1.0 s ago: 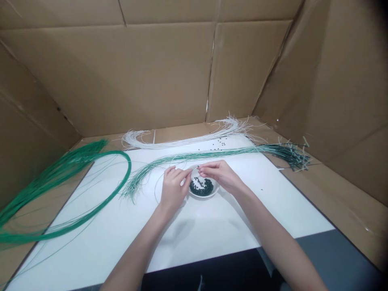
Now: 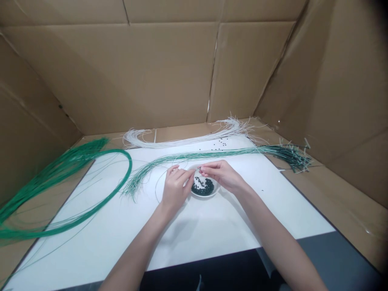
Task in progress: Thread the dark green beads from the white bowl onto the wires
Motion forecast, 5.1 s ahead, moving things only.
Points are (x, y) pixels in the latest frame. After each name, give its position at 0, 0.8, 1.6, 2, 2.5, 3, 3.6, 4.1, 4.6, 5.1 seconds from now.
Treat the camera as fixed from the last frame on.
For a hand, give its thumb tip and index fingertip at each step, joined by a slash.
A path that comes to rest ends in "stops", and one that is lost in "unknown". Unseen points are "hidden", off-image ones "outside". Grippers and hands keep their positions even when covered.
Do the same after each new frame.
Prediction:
right hand: (202, 170)/(199, 169) (202, 171)/(200, 170) (201, 172)/(198, 172) (197, 172)/(197, 176) (197, 175)/(197, 179) (198, 173)/(194, 174) (198, 172)/(195, 172) (198, 173)/(194, 173) (199, 172)/(198, 170) (199, 172)/(199, 170)

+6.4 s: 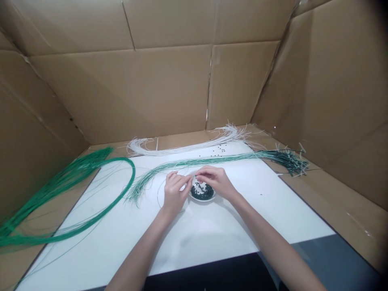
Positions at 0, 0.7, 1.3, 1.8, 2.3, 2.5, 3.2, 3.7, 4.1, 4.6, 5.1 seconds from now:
thin green wire strung with dark beads: (192, 175) (193, 174) (193, 175) (192, 175) (182, 170) (182, 170) (179, 169) (179, 169) (179, 169) (180, 170) (191, 174)
left hand: (191, 180)/(194, 180) (191, 181)/(194, 180) (191, 181)/(194, 181) (192, 181)/(194, 175) (181, 176)/(173, 158) (176, 174)/(165, 158) (181, 172)/(183, 172) (181, 173)/(184, 172) (182, 173)/(183, 172) (179, 172)/(180, 170) (191, 179)/(194, 178)
right hand: (198, 177)/(196, 178) (198, 177)/(198, 176) (198, 176)/(197, 175) (199, 176)/(197, 176) (202, 170)/(203, 170) (202, 170)/(202, 169) (201, 171)/(202, 171) (201, 171)/(202, 170) (201, 171)/(202, 171) (201, 172)/(202, 171) (199, 175)/(199, 175)

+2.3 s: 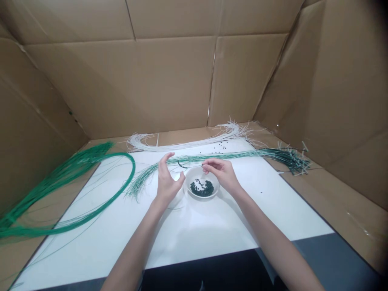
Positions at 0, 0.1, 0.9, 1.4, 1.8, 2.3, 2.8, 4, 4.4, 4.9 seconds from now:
thin green wire strung with dark beads: (182, 167) (183, 166) (179, 165) (180, 165) (180, 165) (181, 166) (192, 170) stops
left hand: (181, 172)/(173, 154) (177, 170)/(165, 154) (181, 168)/(183, 169) (182, 169)/(184, 168) (182, 169)/(184, 168) (180, 168)/(181, 167) (192, 175)/(194, 175) (189, 174)/(191, 175) (190, 176)/(193, 176) (191, 177)/(194, 177)

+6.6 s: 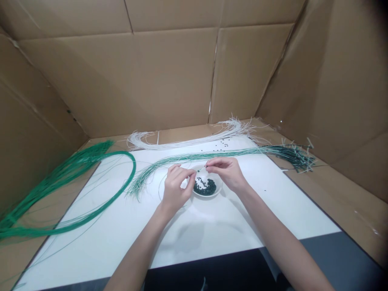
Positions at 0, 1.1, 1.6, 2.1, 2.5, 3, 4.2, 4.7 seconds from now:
right hand: (206, 170)/(208, 166) (205, 170)/(206, 167) (206, 170)/(206, 165) (205, 170)/(203, 169) (208, 166)/(207, 165) (207, 168)/(207, 166) (204, 170)/(201, 171) (204, 170)/(201, 171)

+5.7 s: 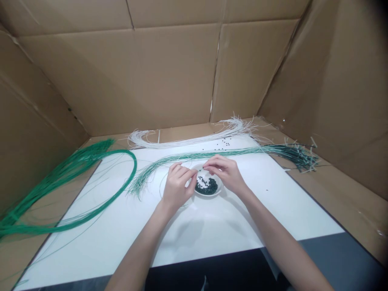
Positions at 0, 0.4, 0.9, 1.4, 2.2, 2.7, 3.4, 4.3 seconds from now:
right hand: (206, 168)/(203, 169) (205, 168)/(202, 170) (207, 166)/(208, 165) (209, 164)/(206, 159) (207, 166)/(206, 162) (207, 166)/(205, 165) stops

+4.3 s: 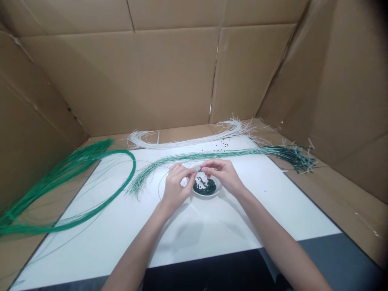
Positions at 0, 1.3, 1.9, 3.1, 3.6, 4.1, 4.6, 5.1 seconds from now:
thin green wire strung with dark beads: (197, 170) (197, 169) (196, 169) (196, 170) (196, 168) (195, 170) (191, 167) (190, 167)
left hand: (195, 175)/(197, 176) (194, 174)/(197, 175) (194, 174)/(196, 175) (193, 176)/(196, 175) (194, 175)/(197, 171) (192, 173)/(195, 173) (187, 170)/(190, 171) (187, 170)/(188, 171)
right hand: (203, 170)/(201, 168) (203, 170)/(201, 168) (202, 171)/(201, 169) (202, 172)/(200, 170) (203, 169)/(202, 169) (201, 172)/(200, 171) (202, 191)/(194, 180) (206, 185)/(201, 189)

